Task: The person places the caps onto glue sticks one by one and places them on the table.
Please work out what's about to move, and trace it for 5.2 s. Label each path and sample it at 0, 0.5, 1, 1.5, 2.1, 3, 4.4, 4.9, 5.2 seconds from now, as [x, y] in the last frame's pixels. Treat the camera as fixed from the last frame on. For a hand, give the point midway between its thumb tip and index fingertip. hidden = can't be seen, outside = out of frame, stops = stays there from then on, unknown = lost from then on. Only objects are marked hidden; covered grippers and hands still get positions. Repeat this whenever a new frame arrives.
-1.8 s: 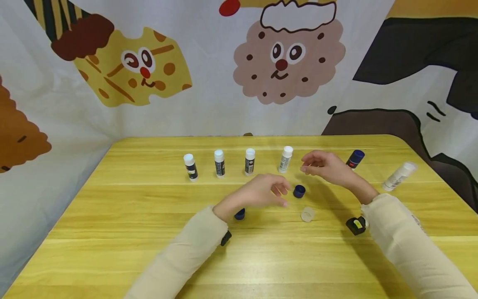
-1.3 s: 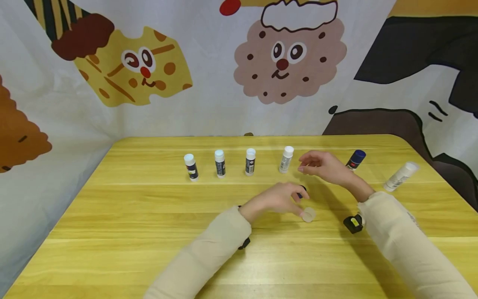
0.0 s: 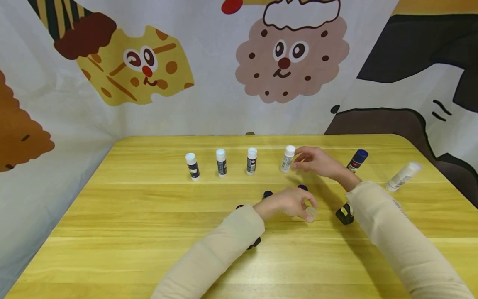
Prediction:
translucent cap: [311, 213] [311, 214] [309, 213] [305, 209] [290, 186] [256, 171] [256, 177] stops
white glue stick: [288, 159] [288, 159] [287, 159] [290, 161] [299, 160] [289, 171] [274, 179] stops
left hand: [316, 215] [314, 216] [313, 216] [309, 212] [294, 189] [262, 171] [261, 178] stops
right hand: [293, 160] [290, 159] [288, 162] [291, 163] [298, 160] [289, 173] [272, 183] stops

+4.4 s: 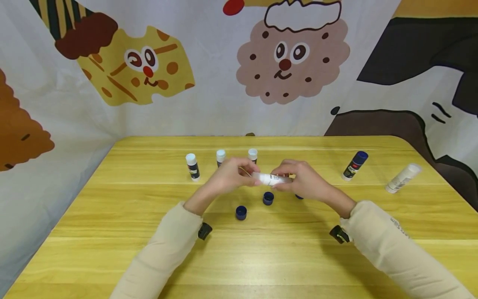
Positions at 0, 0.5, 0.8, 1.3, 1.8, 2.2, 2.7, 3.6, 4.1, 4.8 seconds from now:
translucent cap: [257, 178] [260, 178] [261, 179] [262, 178] [270, 174] [291, 159] [317, 152] [329, 149] [326, 151] [327, 153]
white glue stick: [275, 180] [275, 180] [275, 181] [276, 181] [284, 180] [305, 168] [328, 164] [324, 160] stops
left hand: [261, 179] [263, 179] [263, 180] [266, 181] [270, 175] [255, 171] [235, 176] [219, 184] [216, 185] [212, 184]
right hand: [273, 184] [271, 184] [271, 185] [273, 186] [281, 183] [303, 171] [325, 164] [324, 159] [322, 160] [323, 163]

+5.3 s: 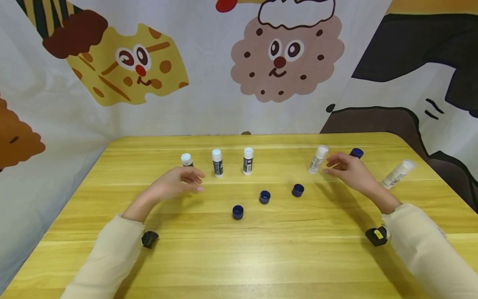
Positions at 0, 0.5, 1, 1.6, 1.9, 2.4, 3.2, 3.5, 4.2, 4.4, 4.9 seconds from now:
dark blue glue stick: [187, 161] [187, 161] [187, 161] [188, 168] [188, 168] [187, 166] [235, 174] [244, 180] [248, 186] stops
dark blue cap: [298, 190] [298, 190] [298, 190] [298, 190] [298, 190] [302, 182] [283, 172] [278, 176] [273, 180] stops
left hand: [204, 183] [188, 179] [182, 170] [191, 169] [190, 171] [191, 168] [234, 180] [244, 186] [249, 192] stops
right hand: [328, 165] [317, 173] [302, 185] [300, 191] [300, 191] [303, 184] [284, 174] [279, 179] [272, 184] [271, 186] [269, 185]

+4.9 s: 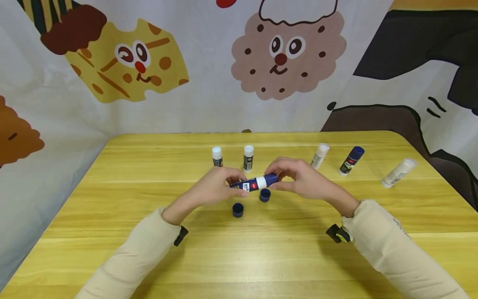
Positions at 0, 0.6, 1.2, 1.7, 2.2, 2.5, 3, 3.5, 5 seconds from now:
dark blue glue stick: [249, 185] [249, 185] [249, 184] [249, 185] [247, 183] [247, 181] [253, 176] [275, 172] [295, 166]
dark blue cap: [271, 179] [269, 179] [266, 179] [267, 181] [265, 179] [265, 177] [274, 169] [293, 165] [303, 153]
left hand: [249, 191] [250, 190] [250, 190] [251, 190] [249, 188] [250, 185] [247, 180] [234, 179] [208, 181]
right hand: [269, 184] [267, 183] [263, 184] [263, 185] [264, 183] [265, 181] [275, 173] [293, 168] [303, 155]

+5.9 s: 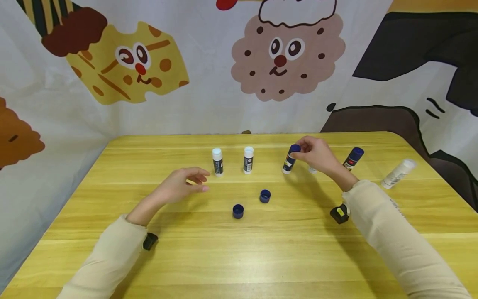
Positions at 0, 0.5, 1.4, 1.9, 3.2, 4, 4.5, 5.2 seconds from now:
dark blue glue stick: [218, 162] [218, 162] [218, 162] [217, 161] [216, 161] [233, 177] [241, 182] [243, 183]
dark blue cap: [265, 196] [265, 196] [265, 196] [265, 196] [269, 187] [271, 176] [268, 181] [265, 181]
left hand: [209, 182] [208, 175] [217, 163] [219, 164] [219, 166] [233, 181] [241, 188] [243, 189]
right hand: [295, 151] [297, 152] [277, 189] [266, 197] [271, 191] [271, 180] [266, 185] [263, 185]

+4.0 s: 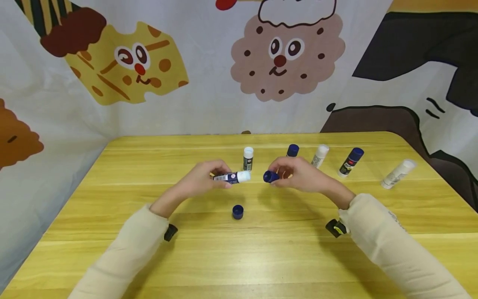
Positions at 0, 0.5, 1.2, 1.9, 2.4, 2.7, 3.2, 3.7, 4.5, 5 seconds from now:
dark blue glue stick: [232, 178] [241, 184] stops
dark blue cap: [270, 176] [268, 181] [265, 182] [263, 180] [260, 180] [260, 181] [261, 181] [261, 182] [259, 182] [257, 181]
left hand: [233, 182] [241, 188] stops
right hand: [271, 181] [266, 185] [263, 186] [260, 184] [258, 185] [258, 186] [258, 186] [259, 186] [256, 187] [254, 187]

